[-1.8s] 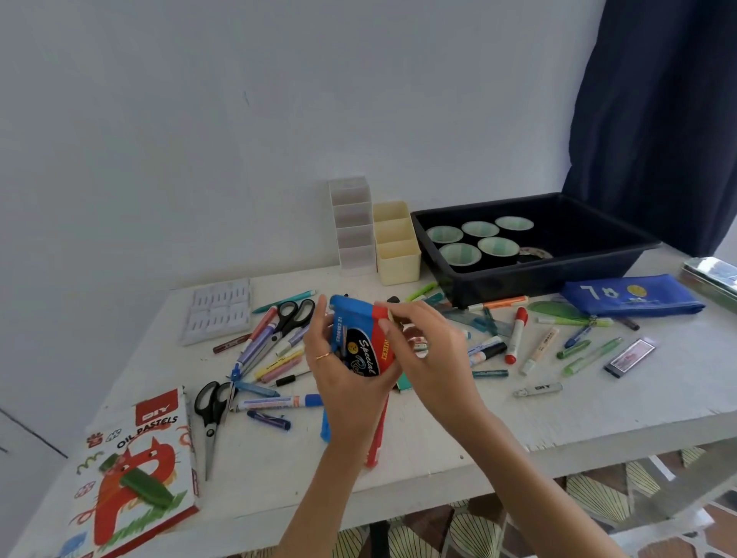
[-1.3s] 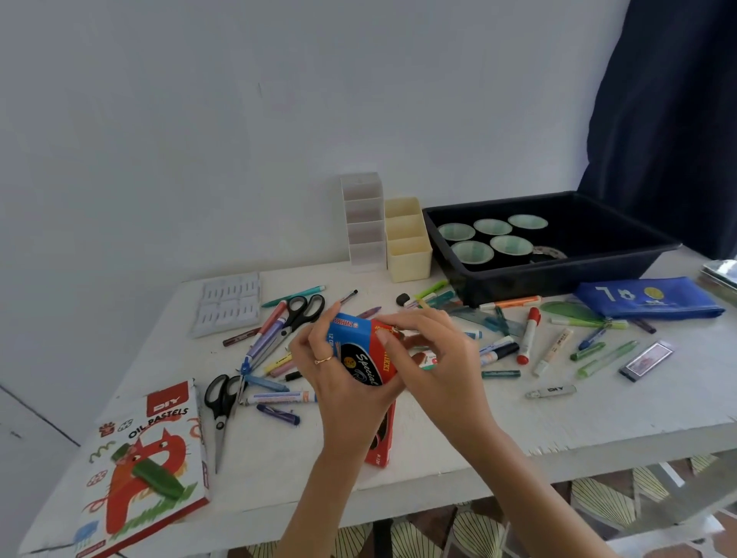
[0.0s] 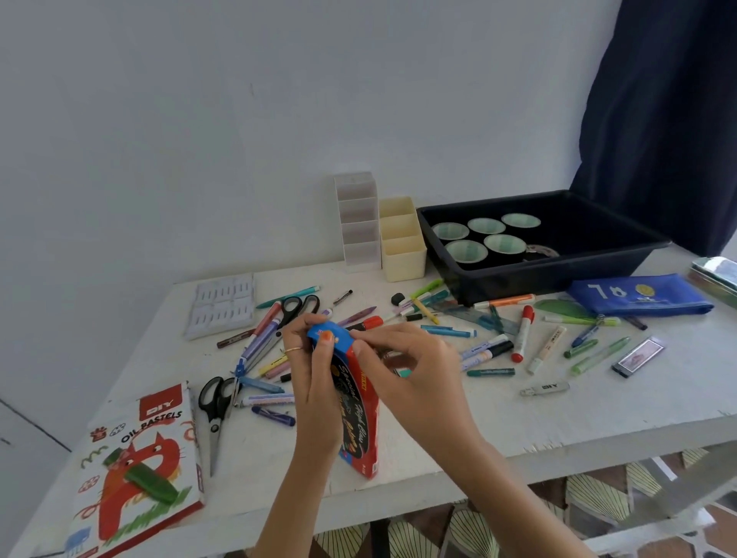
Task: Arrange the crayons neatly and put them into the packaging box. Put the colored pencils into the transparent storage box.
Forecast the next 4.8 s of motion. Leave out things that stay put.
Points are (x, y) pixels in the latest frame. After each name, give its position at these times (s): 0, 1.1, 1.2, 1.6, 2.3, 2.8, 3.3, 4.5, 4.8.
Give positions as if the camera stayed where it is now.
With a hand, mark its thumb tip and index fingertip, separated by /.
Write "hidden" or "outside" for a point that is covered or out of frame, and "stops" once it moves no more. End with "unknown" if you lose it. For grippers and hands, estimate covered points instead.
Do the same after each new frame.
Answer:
blue and red colored pencil box: (352, 397) (345, 400) (346, 399) (378, 363) (549, 298) outside outside outside outside
left hand: (330, 335)/(331, 321) (323, 338)/(321, 326) (324, 334)/(320, 325) (335, 379)/(325, 368) (480, 295)/(447, 278) (691, 249)/(663, 248) outside (642, 302)/(650, 283) (612, 305)/(595, 285)
right hand: (355, 341)/(347, 323) (344, 335)/(337, 331) (334, 346)/(329, 327) (422, 322)/(424, 299) (576, 340)/(603, 296) outside outside (692, 301)/(675, 282) (677, 301)/(660, 290)

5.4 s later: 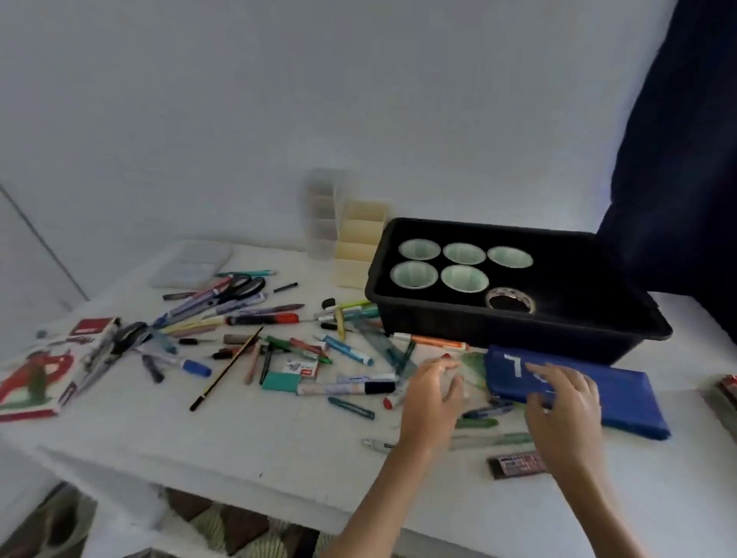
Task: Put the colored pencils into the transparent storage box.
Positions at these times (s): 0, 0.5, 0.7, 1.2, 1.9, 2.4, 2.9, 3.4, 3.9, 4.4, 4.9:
white plastic crayon tray: (192, 263) (192, 263) (192, 263) (204, 267) (203, 234) (276, 401) (255, 448) (273, 420) (268, 429) (272, 423) (273, 423)
black crayon: (266, 364) (266, 364) (266, 364) (266, 364) (266, 364) (266, 364) (266, 364) (266, 364) (257, 332) (268, 367) (250, 389)
left hand: (460, 370)/(460, 357) (218, 328)/(228, 319) (170, 287)/(180, 280) (168, 268)/(166, 261) (170, 250)/(167, 229) (197, 350)/(199, 331) (208, 396)/(213, 382) (238, 377)/(238, 357) (242, 379)/(237, 353) stops
right hand: (539, 399)/(531, 370) (277, 349)/(252, 342) (213, 306)/(192, 301) (205, 271)/(218, 260) (227, 223)/(237, 230) (296, 379)/(298, 350) (287, 421)/(307, 398) (301, 396)/(321, 375) (264, 335)/(271, 342) (296, 364)/(310, 347) (294, 386)/(313, 367)

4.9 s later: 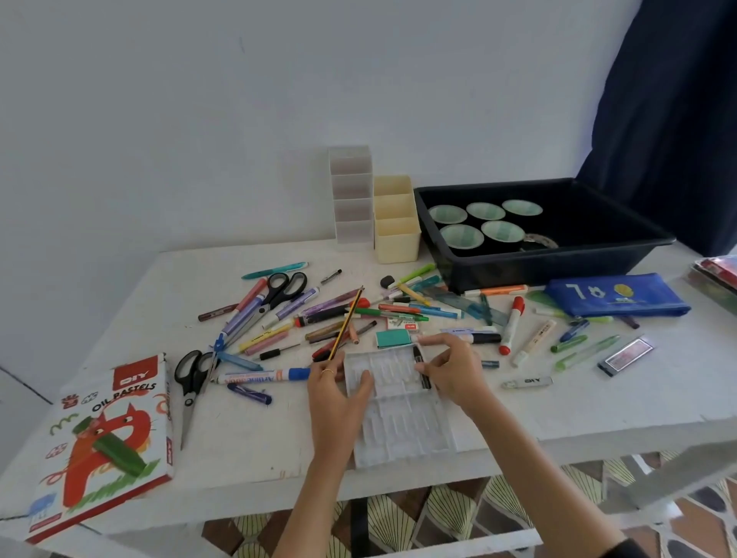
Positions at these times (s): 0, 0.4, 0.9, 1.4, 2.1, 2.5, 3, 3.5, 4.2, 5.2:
peach crayon: (352, 331) (352, 331) (347, 324) (411, 335) (411, 374) stops
coral pink crayon: (398, 308) (398, 308) (398, 308) (398, 308) (398, 308) (398, 308) (398, 308) (392, 301) (415, 346) (403, 374)
left hand: (368, 370)/(342, 347) (351, 361)/(344, 353) stops
right hand: (415, 361)/(422, 339) (418, 331)/(413, 324) (347, 329)/(352, 318) (410, 358)/(406, 323) (413, 373)/(414, 366) (408, 371)/(416, 367) (409, 298)/(401, 294) (402, 305)/(402, 299) (424, 330)/(432, 318) (394, 376)/(398, 347)

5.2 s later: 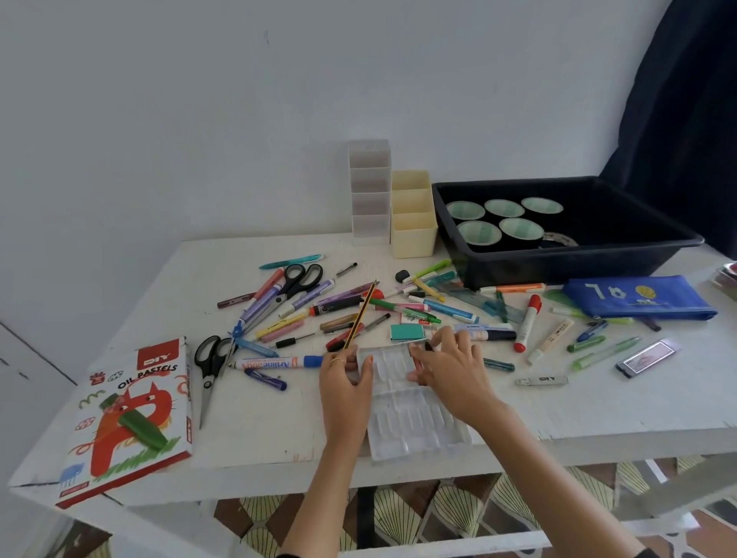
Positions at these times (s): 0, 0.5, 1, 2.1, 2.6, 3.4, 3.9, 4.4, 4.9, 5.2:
teal crayon: (497, 365) (477, 361) (431, 344) (409, 375) (411, 367) stops
red crayon: (340, 339) (340, 339) (340, 339) (340, 339) (339, 338) (389, 322) (408, 364) (402, 370) (402, 374) (402, 368)
yellow and black striped pencil: (360, 315) (360, 315) (360, 315) (360, 315) (360, 315) (374, 314) (381, 327) stops
left hand: (368, 355)/(355, 341) (368, 355)/(355, 342) (368, 356)/(356, 343) (363, 354)/(354, 343) (362, 354)/(360, 345) (363, 354)/(361, 343) (362, 356)/(360, 345) (363, 356)/(362, 346) (360, 352)/(357, 343) (335, 307)/(338, 300)
right hand: (407, 368)/(412, 340) (487, 354)/(478, 333) (425, 342)/(428, 308) (386, 346)/(389, 339) (349, 327)/(341, 320) (390, 334)/(378, 310) (400, 372)/(402, 338) (392, 373)/(396, 333) (400, 375)/(398, 348) (421, 358)/(403, 346)

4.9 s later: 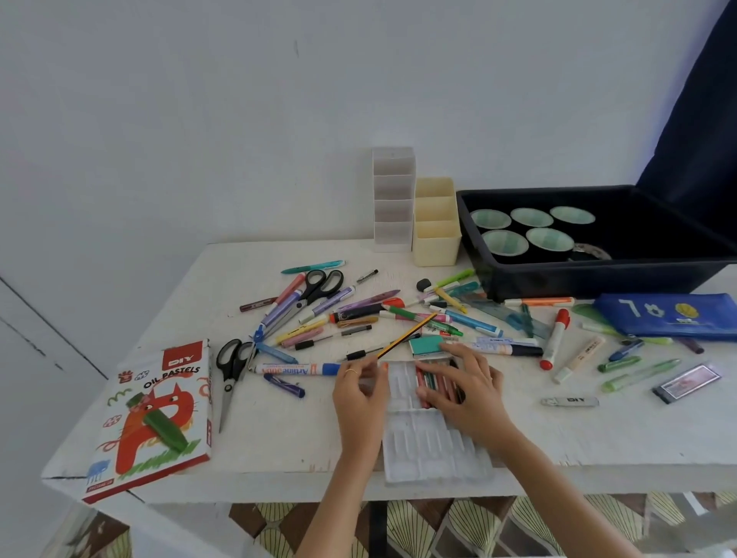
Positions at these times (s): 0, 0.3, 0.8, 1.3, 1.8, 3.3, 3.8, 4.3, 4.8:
ochre crayon: (358, 321) (358, 321) (369, 323) (405, 365) (414, 380) stops
pink crayon: (303, 337) (303, 337) (303, 337) (303, 337) (303, 337) hidden hidden (408, 382) (406, 381)
left hand: (380, 364)/(376, 354) (355, 316)/(358, 308) (365, 319)/(366, 314) (406, 355)/(398, 335) (424, 369)/(409, 344) (319, 324)/(311, 320) (334, 310)/(330, 302) (402, 359)/(400, 361) (406, 374)/(409, 359)
right hand: (420, 388)/(418, 361) (442, 372)/(423, 358) (449, 366)/(429, 348) (451, 367)/(433, 346) (451, 367)/(434, 348) (459, 368)/(454, 343) stops

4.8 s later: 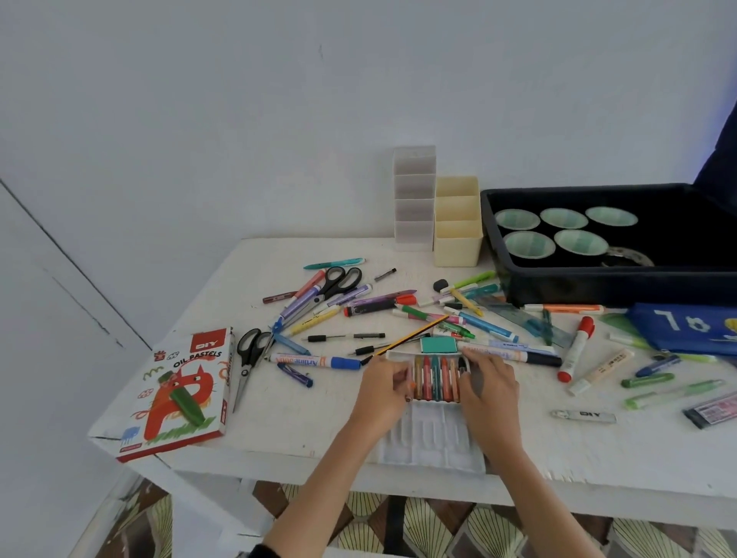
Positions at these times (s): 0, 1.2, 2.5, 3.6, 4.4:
light blue crayon: (293, 344) (290, 345) (390, 368) (393, 378) (391, 379)
dark blue crayon: (295, 374) (272, 368) (400, 362) (398, 378) (398, 380)
left hand: (410, 372)/(416, 358) (265, 335)/(275, 321) (395, 367)/(388, 334) (387, 373)/(394, 351) (379, 365)/(388, 351)
right hand: (462, 372)/(464, 347) (294, 366)/(290, 359) (408, 364)/(416, 334) (409, 384)/(399, 379) (403, 370)/(399, 357)

